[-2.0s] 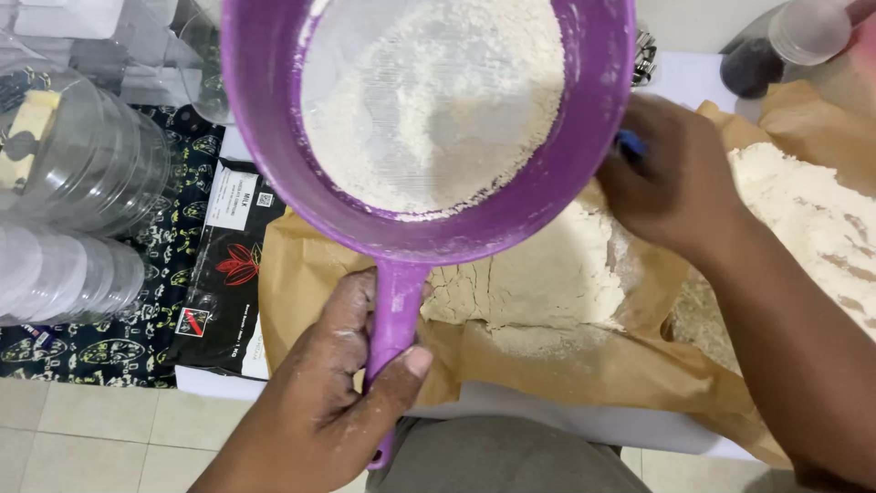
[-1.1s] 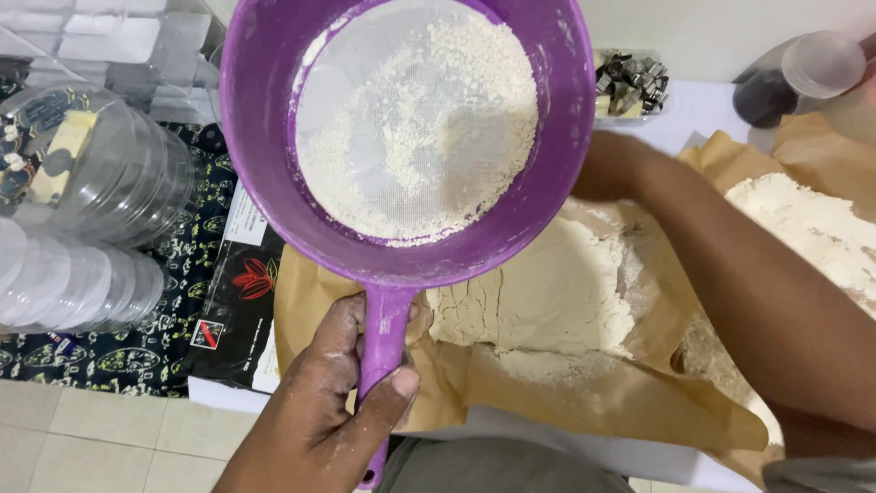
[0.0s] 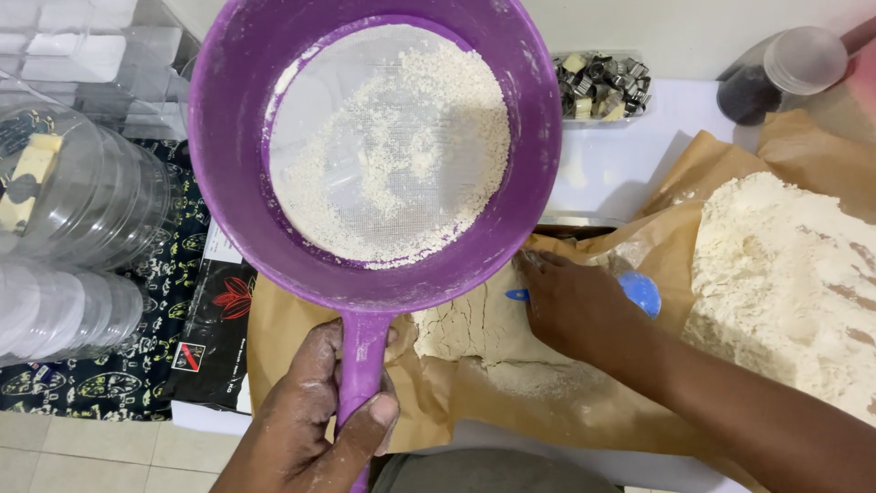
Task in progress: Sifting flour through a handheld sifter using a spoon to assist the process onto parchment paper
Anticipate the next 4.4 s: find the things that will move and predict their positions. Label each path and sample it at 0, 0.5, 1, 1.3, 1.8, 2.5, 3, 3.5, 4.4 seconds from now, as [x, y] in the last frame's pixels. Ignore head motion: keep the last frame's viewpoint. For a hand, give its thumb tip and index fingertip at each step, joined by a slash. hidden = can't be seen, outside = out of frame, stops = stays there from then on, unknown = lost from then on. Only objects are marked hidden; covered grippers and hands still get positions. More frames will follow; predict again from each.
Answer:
purple handheld sifter: [383, 178] [379, 170] [394, 177] [394, 176] [396, 180] [436, 189] [446, 191] [435, 204] [447, 261]
blue plastic spoon: [602, 294] hidden hidden hidden hidden [652, 196] [655, 202] [709, 231] [748, 380]
brown parchment sheet with flour: [486, 340] [489, 325] [490, 328] [488, 327] [485, 332] [492, 327] [500, 328] [495, 334] [493, 347]
left hand: [391, 399]/[401, 326] [386, 384]/[395, 307] [393, 392]/[407, 325] [397, 391]/[412, 326] [398, 390]/[409, 336] [426, 385]/[440, 323] [433, 393]/[441, 331] [423, 403]/[433, 344] [425, 459]/[438, 405]
right hand: [531, 295]/[518, 249] [516, 212]/[531, 221] [559, 153]/[566, 163] [551, 167]/[559, 180] [562, 176]/[567, 193] [632, 230]/[622, 189] [637, 224]/[661, 233] [649, 248]/[699, 243] [695, 319]/[713, 368]

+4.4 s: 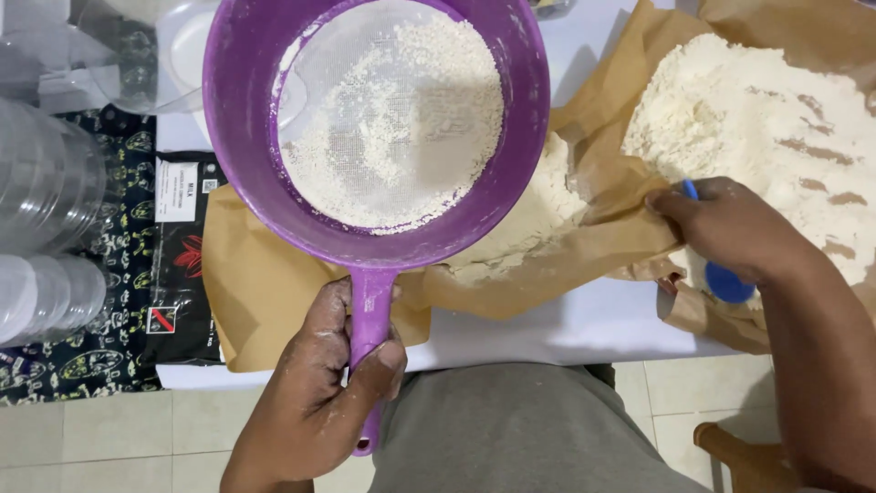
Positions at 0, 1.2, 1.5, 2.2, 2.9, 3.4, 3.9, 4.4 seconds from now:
purple handheld sifter: [381, 151] [385, 120] [377, 120] [372, 123] [384, 120] [389, 126] [384, 126] [396, 126]
blue plastic spoon: [709, 240] [560, 297] [574, 280] [520, 153] [547, 160] [613, 143] [533, 152] [621, 178]
brown parchment sheet with flour: [458, 253] [449, 235] stops
left hand: [391, 346]/[401, 301] [382, 309]/[382, 266] [386, 304]/[392, 266] [403, 297]/[399, 269] [409, 284]/[408, 254] [412, 288]/[411, 259] [413, 289]/[409, 261] [419, 289]/[418, 256]
right hand: [654, 193]/[676, 236] [593, 315]/[586, 310] [605, 297]/[595, 276] [528, 131]/[517, 147] [576, 136]/[571, 150] [648, 120]/[643, 131] [561, 134]/[559, 144] [655, 165]/[652, 176]

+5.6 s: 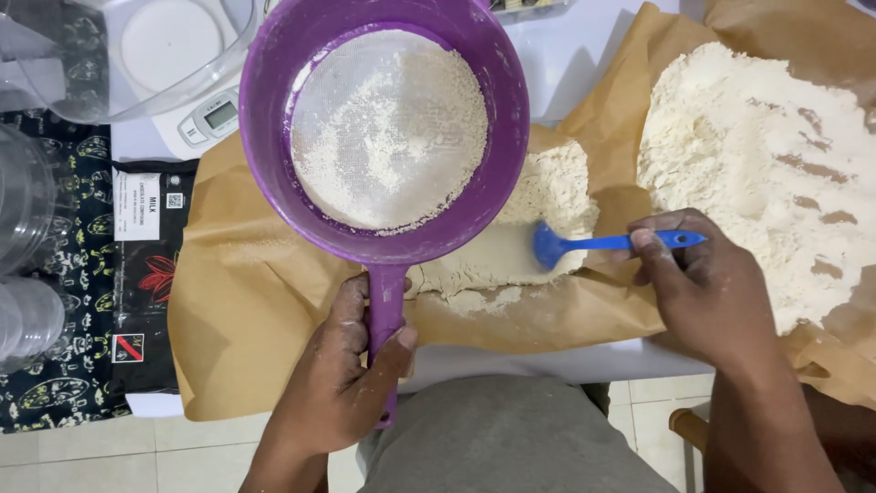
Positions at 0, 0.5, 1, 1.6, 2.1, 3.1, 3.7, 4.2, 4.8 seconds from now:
purple handheld sifter: [386, 159] [379, 162] [389, 166] [308, 159] [265, 169] [256, 180] [268, 179] stops
blue plastic spoon: [609, 242] [646, 237] [634, 231] [512, 255] [478, 259] [429, 190] [452, 193] [461, 200] [455, 217]
left hand: [407, 333]/[407, 295] [400, 337]/[401, 300] [408, 335]/[407, 306] [359, 338]/[355, 300] [327, 351]/[322, 309] [320, 362]/[317, 309] [327, 363]/[322, 318] [327, 361]/[323, 313] [328, 361]/[325, 311]
right hand: [637, 231]/[636, 238] [684, 220]/[682, 232] [677, 218]/[670, 226] [547, 260]/[531, 252] [509, 267]/[494, 259] [442, 200]/[439, 197] [436, 192]/[438, 199] [441, 198]/[441, 201] [433, 215]/[432, 218]

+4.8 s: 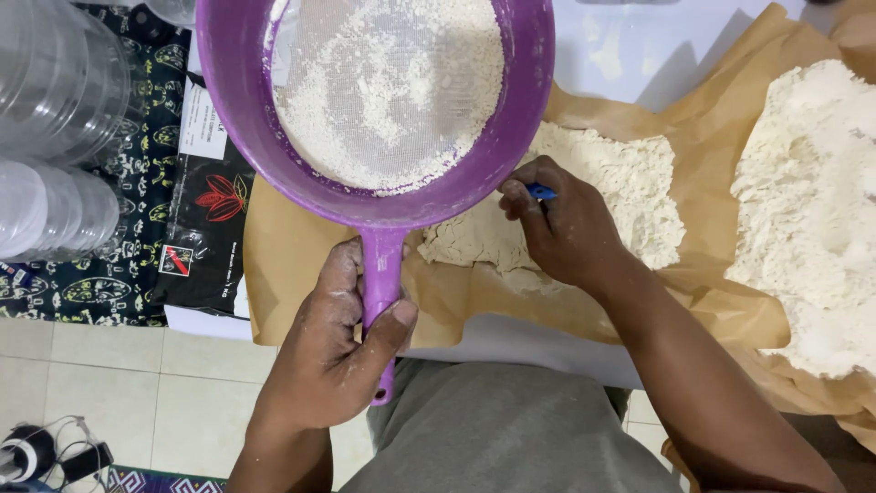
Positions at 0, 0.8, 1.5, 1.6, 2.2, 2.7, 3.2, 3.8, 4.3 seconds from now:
purple handheld sifter: [381, 112] [390, 113] [395, 114] [400, 111] [433, 109] [415, 99] [413, 105] [396, 113] [413, 108]
blue plastic spoon: [534, 192] [498, 225] [503, 246] [509, 249] [627, 265] [530, 228] [610, 227] [610, 187] [550, 173]
left hand: [404, 306]/[402, 257] [410, 308]/[406, 268] [414, 307]/[407, 283] [418, 307]/[411, 273] [440, 302]/[438, 270] [430, 299]/[427, 248] [427, 301]/[422, 248] [415, 307]/[410, 262] [420, 311]/[420, 258]
right hand: [513, 186]/[508, 189] [519, 235]/[508, 245] [531, 261]/[521, 272] [537, 265]/[527, 273] [653, 279]/[645, 287] [549, 252]/[539, 253] [632, 240]/[622, 254] [635, 193]/[620, 205] [554, 187]/[544, 185]

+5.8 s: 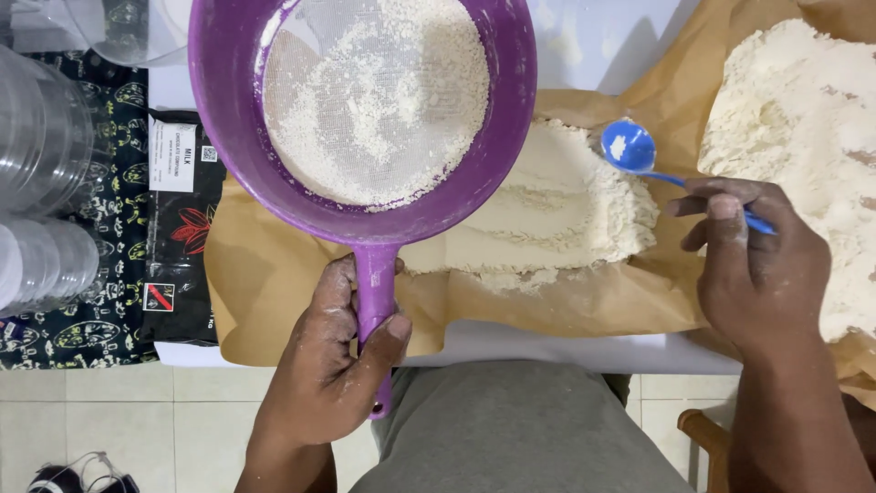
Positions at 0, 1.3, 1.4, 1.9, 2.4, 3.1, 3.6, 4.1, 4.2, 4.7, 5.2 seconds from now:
blue plastic spoon: [675, 181] [561, 260] [555, 257] [512, 235] [478, 225] [519, 199] [498, 239] [519, 269] [537, 266] [587, 267] [608, 224]
right hand: [724, 193]/[698, 192] [585, 301]/[567, 284] [579, 298]/[560, 282] [527, 276]/[515, 257] [494, 262]/[479, 243] [543, 227]/[527, 222] [529, 274]/[505, 263] [553, 305]/[533, 289] [572, 306]/[551, 291] [617, 300]/[597, 295] [632, 259]/[616, 251]

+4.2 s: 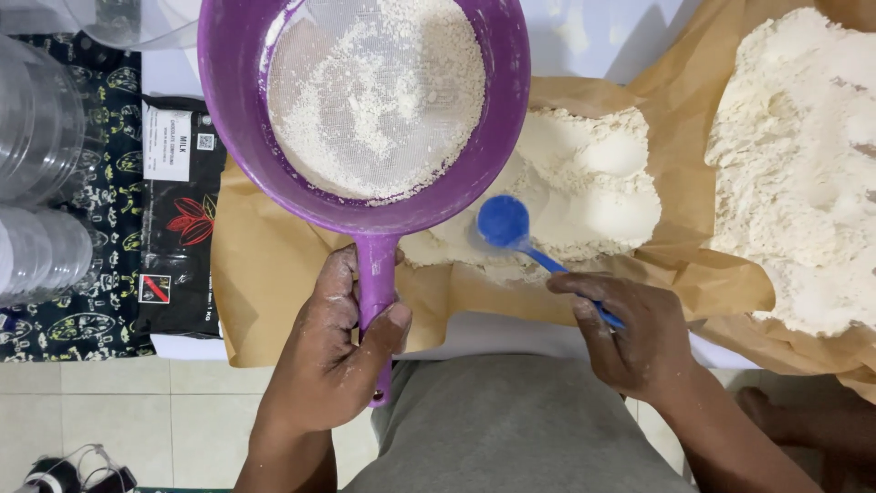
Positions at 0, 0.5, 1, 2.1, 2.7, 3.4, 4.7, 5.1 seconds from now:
blue plastic spoon: [543, 260] [593, 262] [616, 219] [553, 190] [578, 247] [651, 227] [505, 174] [560, 159]
right hand: [579, 302]/[557, 286] [625, 296]/[604, 290] [641, 254]/[624, 245] [575, 216]/[558, 205] [614, 270]/[594, 271] [680, 251]/[657, 250] [530, 195]/[508, 191] [597, 177]/[572, 176]

